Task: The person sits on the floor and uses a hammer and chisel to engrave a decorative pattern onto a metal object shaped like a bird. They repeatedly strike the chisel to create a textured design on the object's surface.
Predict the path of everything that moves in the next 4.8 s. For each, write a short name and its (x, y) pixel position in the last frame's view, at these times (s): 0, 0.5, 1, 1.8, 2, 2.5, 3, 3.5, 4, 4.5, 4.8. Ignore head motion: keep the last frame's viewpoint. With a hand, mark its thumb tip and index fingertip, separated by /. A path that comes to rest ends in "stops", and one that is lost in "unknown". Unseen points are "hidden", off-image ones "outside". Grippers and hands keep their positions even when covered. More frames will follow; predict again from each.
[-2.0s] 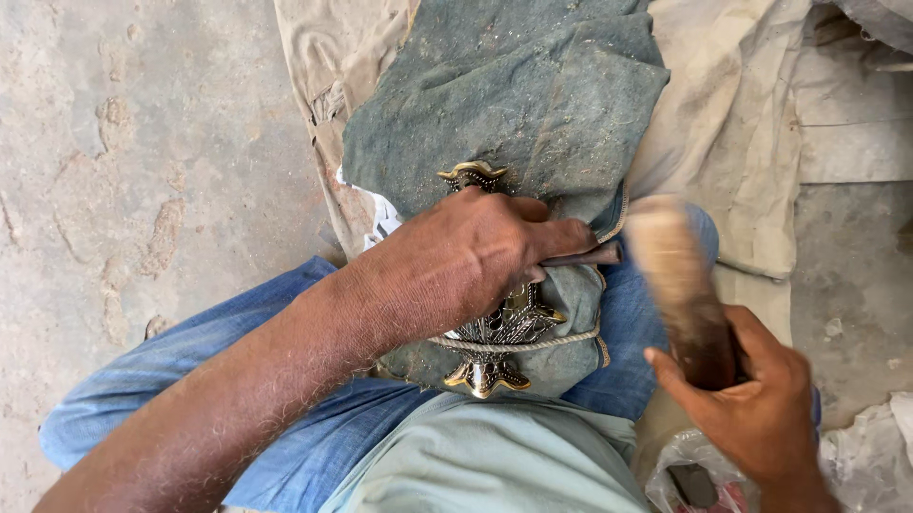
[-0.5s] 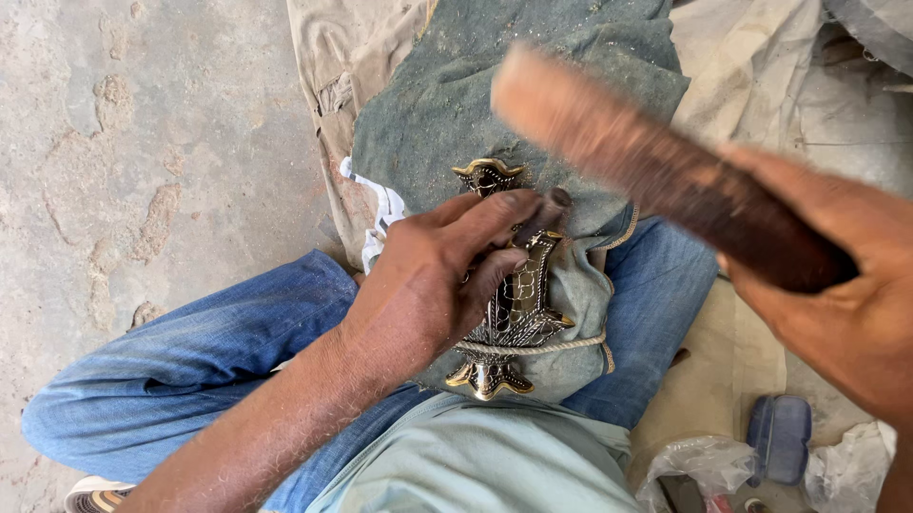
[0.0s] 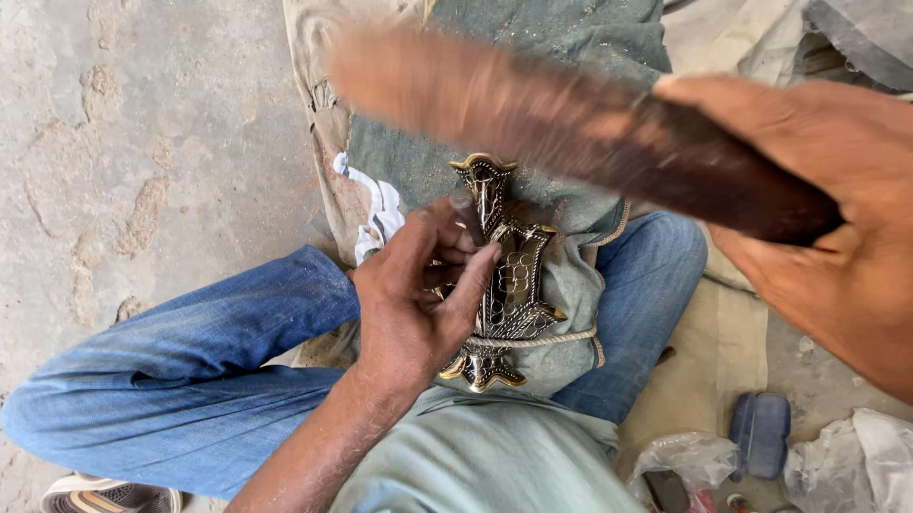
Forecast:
wooden mallet stick: (585, 137) (615, 175) (681, 233) (636, 377) (790, 370) (621, 199) (646, 186) (714, 260) (748, 387) (768, 362) (746, 402)
small steel chisel: (471, 224) (480, 219) (544, 228) (580, 332) (526, 234) (450, 244) (484, 240) (568, 248) (598, 319) (591, 290) (597, 303)
left hand: (494, 250)/(471, 219) (499, 252)/(475, 211) (529, 264)/(547, 205) (548, 309)/(590, 319) (523, 268)/(538, 240) (488, 265)/(447, 260) (507, 265)/(491, 210) (537, 278)/(572, 227) (559, 289)/(609, 297) (569, 283)/(617, 276) (587, 288)/(627, 295)
right hand: (715, 212)/(679, 131) (747, 253)/(739, 214) (717, 306)/(744, 267) (622, 372)/(649, 369) (657, 348)/(693, 341) (738, 233)/(723, 128) (726, 224)/(699, 124) (737, 313)/(759, 262) (653, 362)/(686, 363) (652, 386)/(694, 365) (615, 390)/(633, 392)

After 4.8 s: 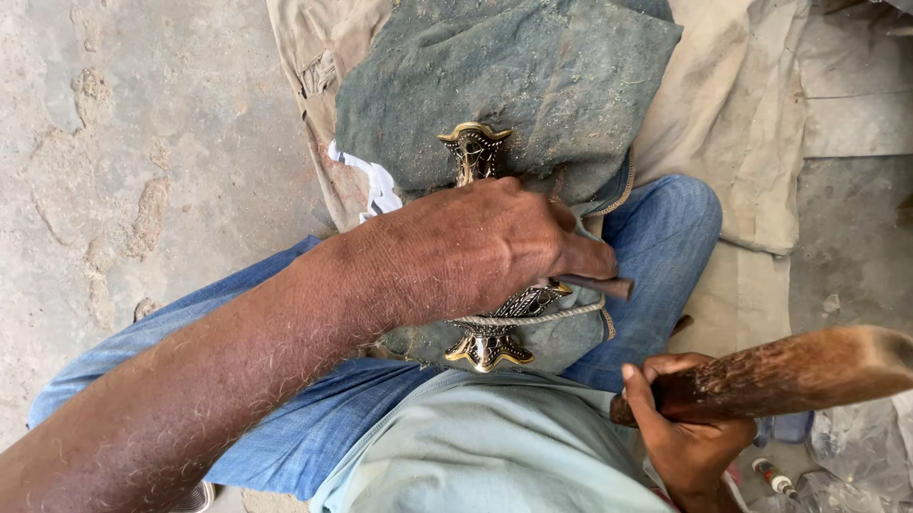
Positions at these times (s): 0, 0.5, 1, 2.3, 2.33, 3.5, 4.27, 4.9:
wooden mallet stick: (763, 378) (775, 343) (663, 178) (669, 332) (704, 350) (648, 309) (822, 295) (605, 207)
small steel chisel: (592, 284) (578, 218) (484, 214) (591, 298) (589, 301) (597, 274) (493, 213) (494, 243)
left hand: (580, 268)/(624, 273) (553, 258)/(594, 205) (502, 255)/(476, 221) (540, 279)/(602, 287) (547, 281)/(604, 288) (558, 249)/(602, 257) (521, 248)/(502, 209) (512, 253)/(496, 219)
right hand: (625, 371)/(644, 372) (665, 348)/(688, 343) (770, 220)/(771, 161) (654, 343)/(676, 334) (651, 345)/(673, 337) (617, 351)/(637, 346) (725, 295)/(755, 276) (716, 234)/(735, 201)

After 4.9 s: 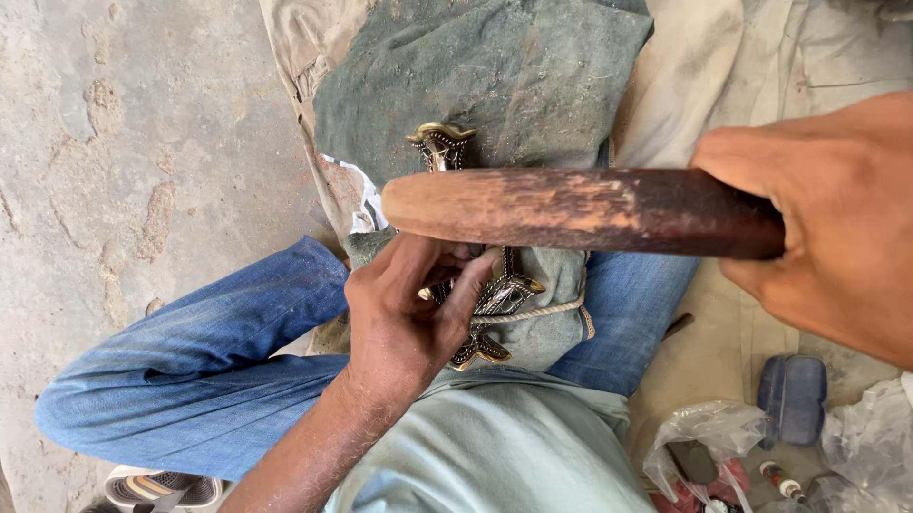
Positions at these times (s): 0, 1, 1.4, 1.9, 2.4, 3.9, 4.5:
wooden mallet stick: (585, 209) (686, 337) (739, 319) (707, 334) (759, 310) (601, 217) (754, 140)
small steel chisel: (471, 251) (578, 295) (571, 256) (580, 276) (574, 255) hidden (517, 219)
left hand: (490, 259)/(471, 227) (531, 282)/(596, 283) (552, 281)/(600, 240) (576, 258)/(605, 267) (543, 257)/(597, 233) (491, 254)/(466, 241) (519, 253)/(520, 199)
right hand: (699, 232)/(714, 197) (622, 364)/(643, 357) (640, 360)/(662, 347) (607, 361)/(631, 346) (650, 324)/(672, 309) (767, 258)/(722, 150) (731, 238)/(740, 182)

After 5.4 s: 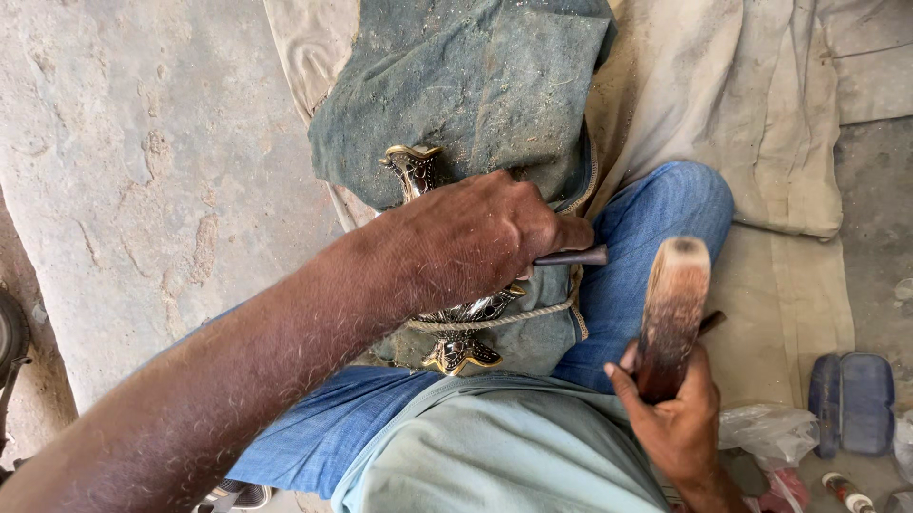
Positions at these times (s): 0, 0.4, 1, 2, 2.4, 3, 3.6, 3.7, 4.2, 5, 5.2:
wooden mallet stick: (671, 322) (692, 347) (786, 226) (732, 295) (678, 328) (717, 346) (789, 313) (708, 261) (664, 318) (661, 312) (743, 348)
small steel chisel: (568, 256) (561, 281) (543, 236) (512, 221) (573, 259) (570, 275) (550, 223) (542, 221) (568, 258) stops
left hand: (548, 227)/(590, 237) (562, 248)/(606, 272) (509, 264)/(560, 216) (503, 255)/(519, 229) (559, 235)/(596, 239) (556, 252)/(605, 269) (522, 253)/(559, 205) (525, 253)/(562, 201) (549, 234)/(578, 246) (555, 225)/(596, 233) (566, 242)/(606, 253)
right hand: (616, 368)/(647, 347) (626, 378)/(671, 355) (677, 323)/(744, 252) (669, 337)/(698, 280) (623, 377)/(652, 356) (626, 361)/(649, 355) (672, 334)/(694, 318) (667, 339)/(688, 315) (641, 363)/(660, 352) (619, 369)/(641, 348) (622, 364)/(647, 355)

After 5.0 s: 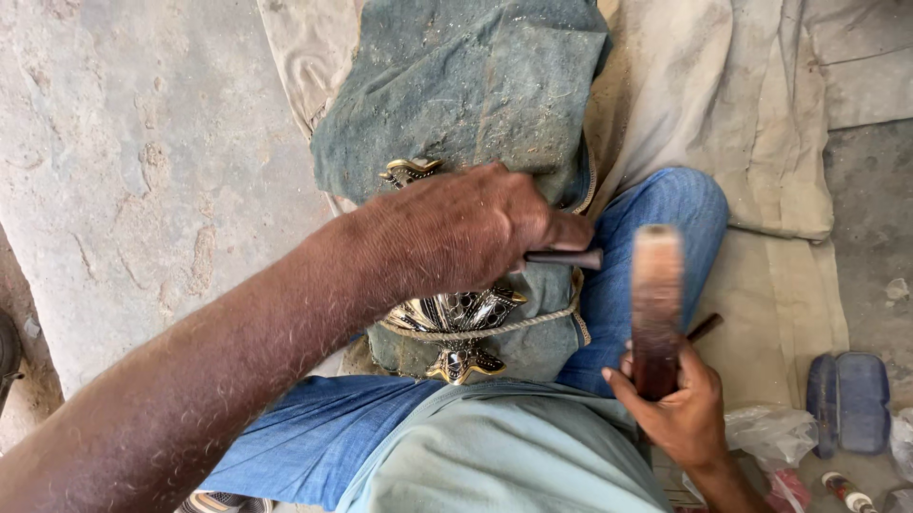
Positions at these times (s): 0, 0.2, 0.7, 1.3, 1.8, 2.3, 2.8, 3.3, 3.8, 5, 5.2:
wooden mallet stick: (656, 316) (737, 350) (770, 321) (778, 244) (722, 289) (717, 323) (748, 331) (727, 318) (716, 303) (764, 319) (734, 309)
small steel chisel: (562, 258) (564, 264) (557, 235) (533, 212) (570, 237) (564, 269) (503, 480) (526, 465) (423, 317) (369, 229) (371, 229)
left hand: (554, 231)/(593, 239) (564, 248)/(603, 258) (524, 237)/(576, 213) (519, 244)/(543, 188) (541, 248)/(591, 213) (504, 265)/(557, 266) (484, 483)/(501, 467) (510, 476)/(527, 456) (444, 345)/(440, 323) (394, 249)/(365, 225) (397, 249)/(379, 225)
right hand: (617, 373)/(638, 352) (619, 368)/(644, 359) (654, 334)/(673, 334) (677, 319)/(700, 298) (655, 342)/(678, 326) (634, 343)/(656, 333) (701, 326)/(721, 318) (699, 323)/(706, 322) (684, 307)/(692, 306) (701, 319)/(730, 303) (684, 316)/(710, 291)

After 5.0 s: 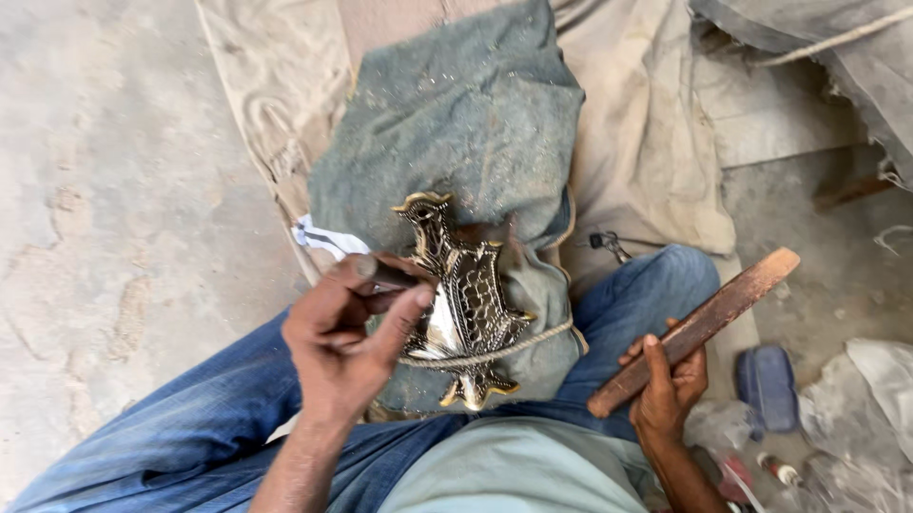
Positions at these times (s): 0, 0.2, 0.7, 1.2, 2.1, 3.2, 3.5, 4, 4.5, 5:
wooden mallet stick: (693, 332) (670, 326) (595, 313) hidden hidden (713, 123) (548, 118) (634, 165) (645, 119) (687, 145)
small steel chisel: (392, 275) (400, 274) (417, 256) (365, 362) (423, 256) (447, 206) (453, 209) (508, 193) (516, 182) (493, 198)
left hand: (418, 293)/(389, 271) (426, 292)/(408, 270) (450, 274)/(435, 249) (409, 367)/(386, 346) (447, 271)/(435, 254) (479, 234)/(443, 213) (480, 229)/(452, 215) (504, 230)/(500, 171) (517, 220)/(520, 157) (513, 227)/(509, 175)
right hand: (647, 338)/(665, 322) (635, 337)/(649, 314) (585, 340)/(601, 319) (621, 234)/(625, 229) (654, 298)/(649, 292) (668, 232)/(688, 139) (663, 132)/(614, 44) (673, 202)/(663, 131) (669, 207)/(659, 144) (697, 241)/(724, 157)

